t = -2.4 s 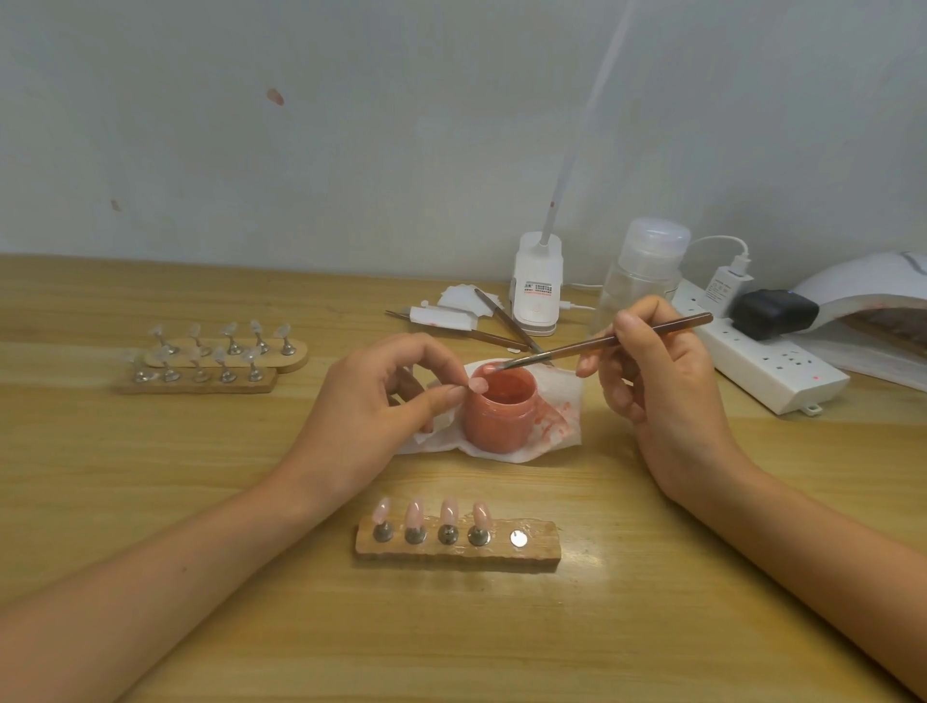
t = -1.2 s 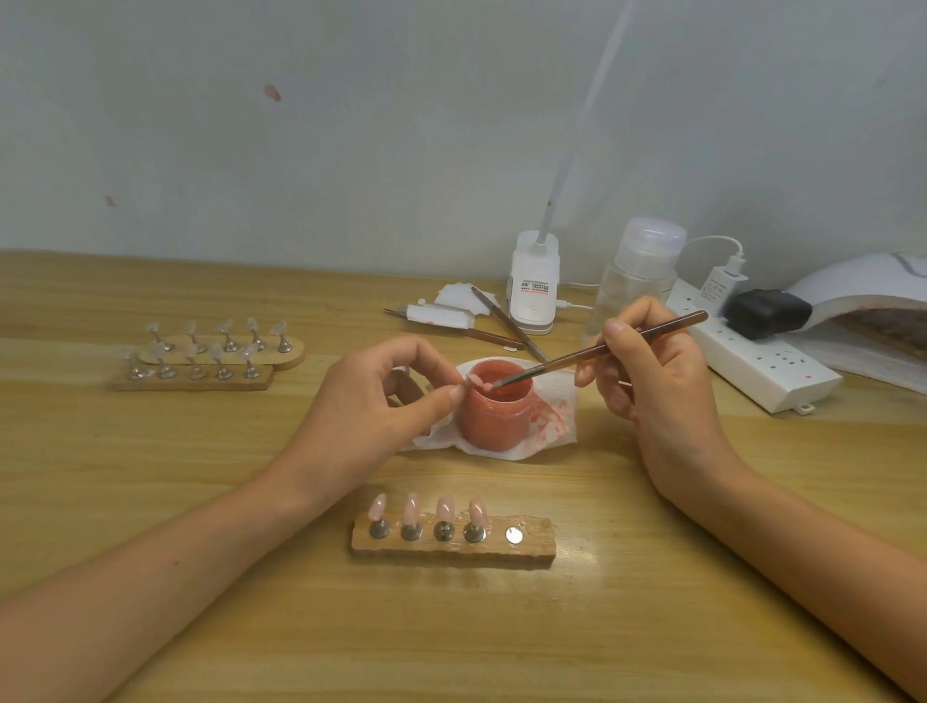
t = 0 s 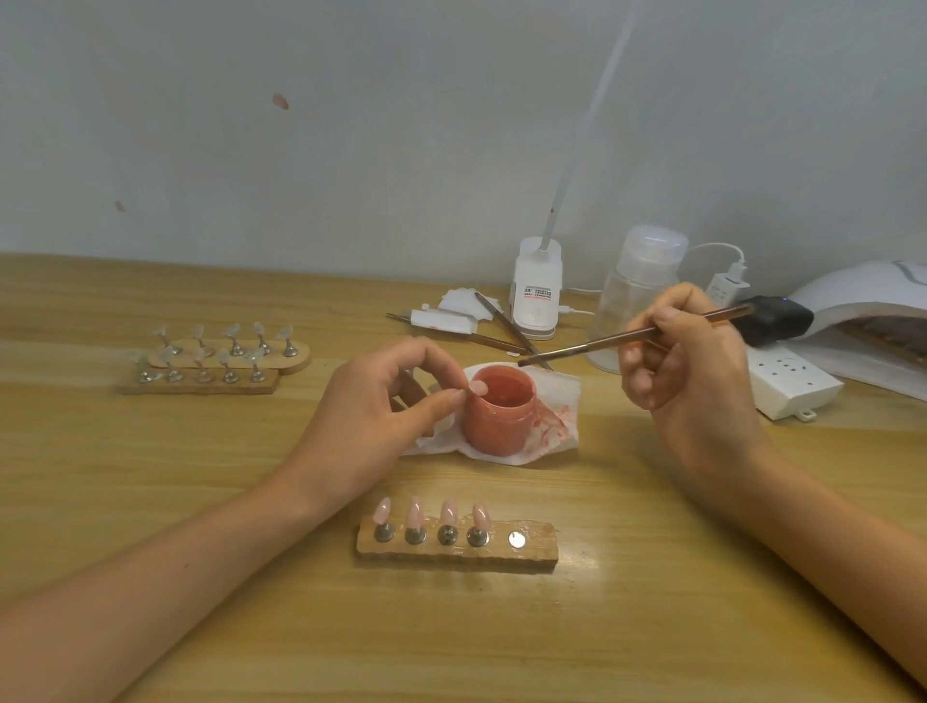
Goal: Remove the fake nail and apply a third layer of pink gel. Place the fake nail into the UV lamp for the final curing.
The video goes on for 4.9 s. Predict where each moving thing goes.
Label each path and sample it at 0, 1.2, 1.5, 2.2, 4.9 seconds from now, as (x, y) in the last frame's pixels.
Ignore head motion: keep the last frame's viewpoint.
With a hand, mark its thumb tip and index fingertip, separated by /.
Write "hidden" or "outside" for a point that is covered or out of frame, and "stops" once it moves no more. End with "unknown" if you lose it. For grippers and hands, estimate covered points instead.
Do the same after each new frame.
brown nail brush: (632, 336) (620, 484) (608, 478) stops
pink fake nail on metal stand: (477, 388) (548, 554) (527, 536) (519, 547) outside
wooden holder with pink nails: (456, 544) (456, 544) (456, 544) (456, 536) outside
left hand: (471, 394)/(463, 391) (548, 541)/(549, 545) (541, 534)/(535, 510) (419, 564)/(411, 530) (868, 494)/(827, 453)
right hand: (649, 307)/(652, 325) (670, 511)/(592, 484) (651, 486)/(606, 468) (537, 563)/(532, 524) outside

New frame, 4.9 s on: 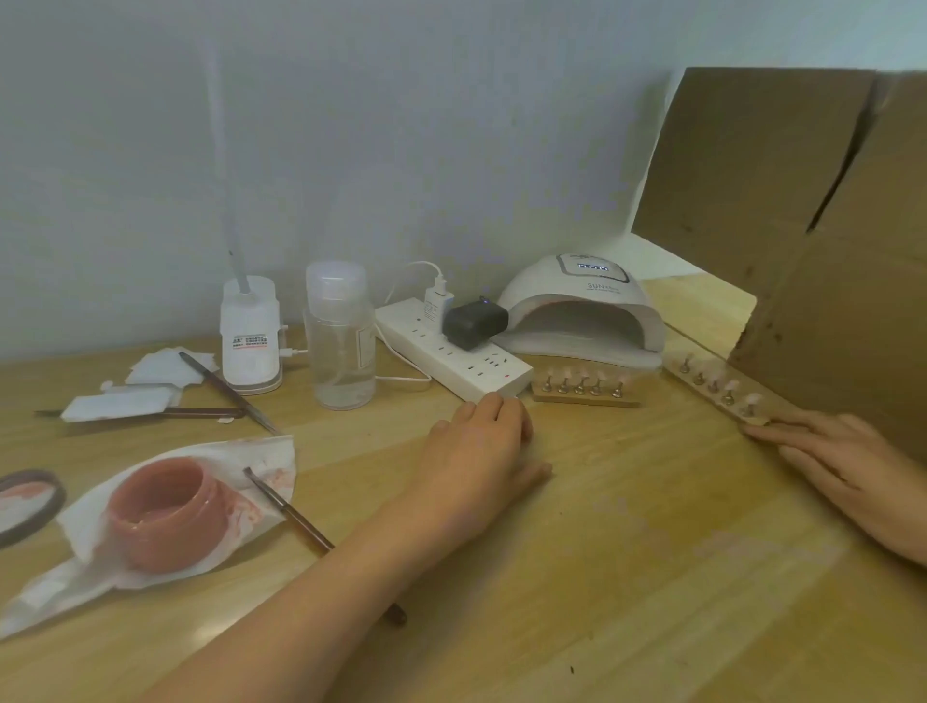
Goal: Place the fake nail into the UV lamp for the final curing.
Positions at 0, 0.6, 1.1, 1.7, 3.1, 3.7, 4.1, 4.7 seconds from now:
pink fake nail on metal stand: (620, 386) (620, 386) (620, 386) (639, 381) hidden hidden hidden hidden
wooden holder with pink nails: (585, 394) (585, 394) (585, 394) (595, 383) (551, 320) (560, 324) stops
rounded wooden holder with painted nails: (716, 393) (719, 344) hidden hidden hidden hidden hidden hidden
left hand: (551, 461)/(525, 433) (551, 459)/(529, 430) (551, 459)/(529, 429) (549, 459)/(527, 429) (546, 461)/(522, 434) (548, 457)/(524, 427) (541, 460)/(532, 420) outside
right hand: (778, 444)/(742, 437) (689, 355)/(695, 366) (698, 363)/(710, 365) (635, 394)/(634, 379) (579, 324)/(559, 333) (612, 263)/(602, 244) (551, 323)/(533, 311) outside

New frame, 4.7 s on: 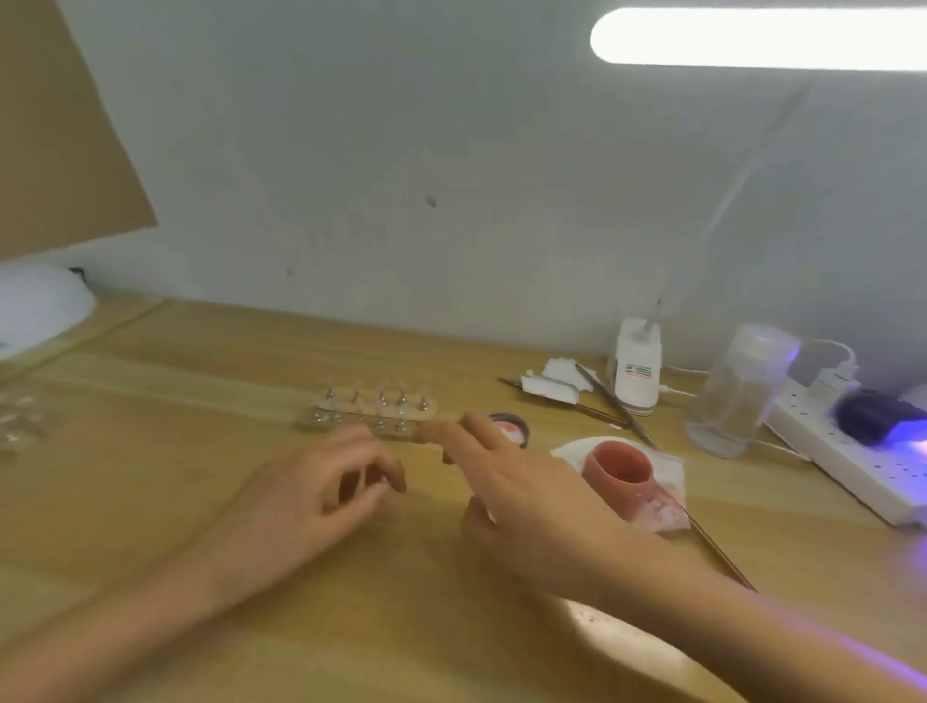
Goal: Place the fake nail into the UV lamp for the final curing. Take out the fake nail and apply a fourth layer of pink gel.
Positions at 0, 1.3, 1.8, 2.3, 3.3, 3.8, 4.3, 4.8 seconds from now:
brown nail brush: (717, 552) (717, 552) (839, 473) (746, 388) (717, 444) (716, 441) (698, 443) (699, 446)
wooden holder with clear nails: (365, 426) (668, 622) stops
clear fake nail on metal stand: (320, 415) (320, 415) (600, 596) (580, 399) (568, 445) (581, 450) stops
left hand: (390, 488)/(401, 491) (601, 634)/(605, 574) (608, 610)/(614, 605) (607, 430)/(593, 420) (591, 461)/(578, 454) (588, 463)/(585, 460) stops
right hand: (470, 495)/(413, 429) (788, 627)/(738, 564) (887, 507)/(802, 470) (757, 365)/(746, 382) (731, 418)/(725, 441) (726, 421)/(737, 444) (716, 424)/(722, 445) (710, 423)/(716, 443)

